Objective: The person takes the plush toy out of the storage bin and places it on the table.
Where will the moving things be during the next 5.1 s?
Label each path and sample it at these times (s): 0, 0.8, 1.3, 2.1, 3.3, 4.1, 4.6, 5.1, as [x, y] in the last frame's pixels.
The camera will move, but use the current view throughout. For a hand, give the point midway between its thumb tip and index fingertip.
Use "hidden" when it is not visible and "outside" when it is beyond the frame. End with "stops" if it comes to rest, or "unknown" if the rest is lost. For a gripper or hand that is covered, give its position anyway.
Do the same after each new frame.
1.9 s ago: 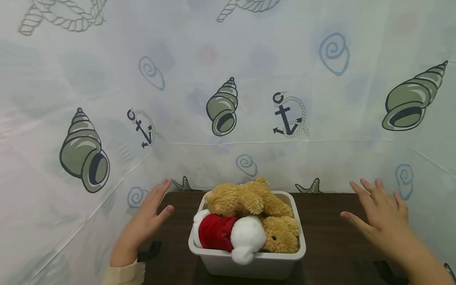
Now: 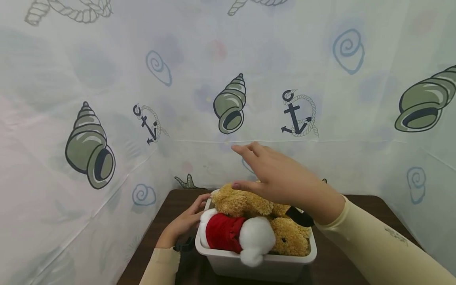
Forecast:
tan teddy bear: [249, 204] [237, 211] [239, 207] [235, 206] [257, 182] [287, 178] [320, 181] [360, 171]
right hand: [226, 167] [206, 200] [210, 206] [220, 203] [239, 163] [294, 158] [345, 176] [382, 167]

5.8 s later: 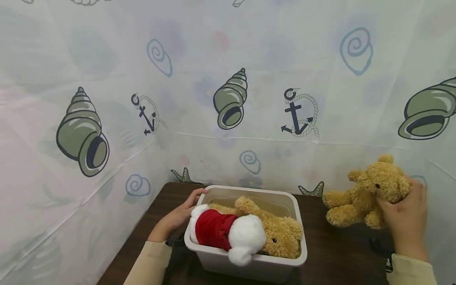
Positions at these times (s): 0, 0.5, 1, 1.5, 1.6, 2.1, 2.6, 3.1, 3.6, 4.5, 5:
tan teddy bear: [369, 195] [364, 206] [360, 210] [357, 210] [357, 210] [358, 211] [369, 207] [366, 206] stops
right hand: [386, 186] [387, 199] [381, 202] [380, 208] [380, 211] [355, 226] [376, 214] [372, 213] [390, 212] [412, 191] [351, 190]

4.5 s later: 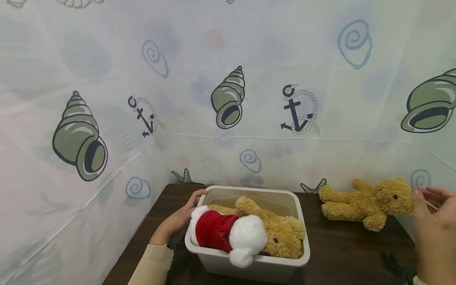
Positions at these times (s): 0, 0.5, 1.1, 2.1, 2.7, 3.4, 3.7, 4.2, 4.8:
white plush dog in red coat: [227, 233] [227, 233] [227, 233] [227, 233] [227, 234] [231, 232] [233, 229] [253, 214] [314, 191]
right hand: [417, 187] [354, 187] [272, 215] [245, 222] [237, 238] [244, 237] [248, 234] [271, 220] [335, 197]

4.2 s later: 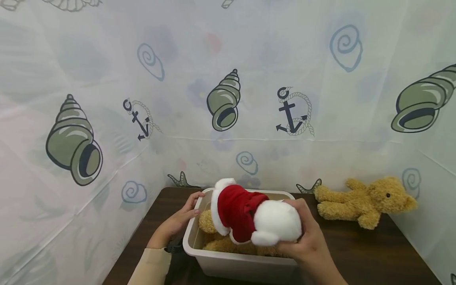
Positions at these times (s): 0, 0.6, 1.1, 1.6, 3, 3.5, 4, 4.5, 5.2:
white plush dog in red coat: [251, 215] [311, 190] [337, 178] [316, 191] [307, 200] stops
right hand: [269, 220] [331, 196] [342, 184] [317, 190] [306, 197] [309, 196] [336, 187] [305, 192] [263, 225]

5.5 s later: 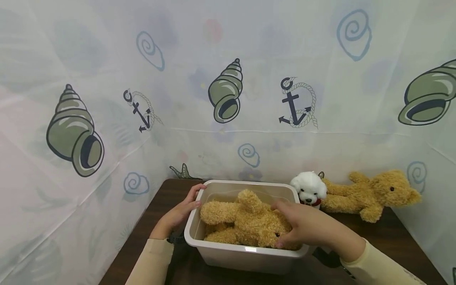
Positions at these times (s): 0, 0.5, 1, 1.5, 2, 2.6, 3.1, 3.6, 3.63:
tan teddy bear: [252, 221] [252, 221] [249, 220] [246, 219] [243, 218] [243, 219] [243, 217] [245, 220] [246, 220]
right hand: [265, 224] [266, 227] [269, 221] [263, 218] [262, 209] [264, 223] [269, 217] [271, 223] [272, 223]

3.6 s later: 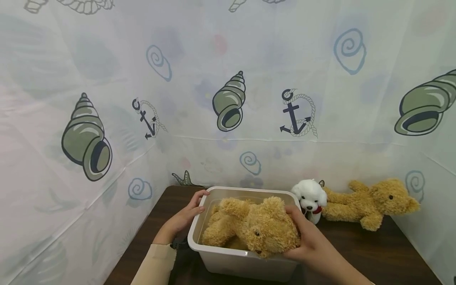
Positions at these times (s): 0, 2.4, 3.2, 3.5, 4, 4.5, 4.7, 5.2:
tan teddy bear: [248, 225] [393, 246] [393, 245] [395, 246] stops
right hand: [274, 226] [452, 257] [429, 244] [434, 247] [444, 252] [450, 253] [454, 255] [454, 255]

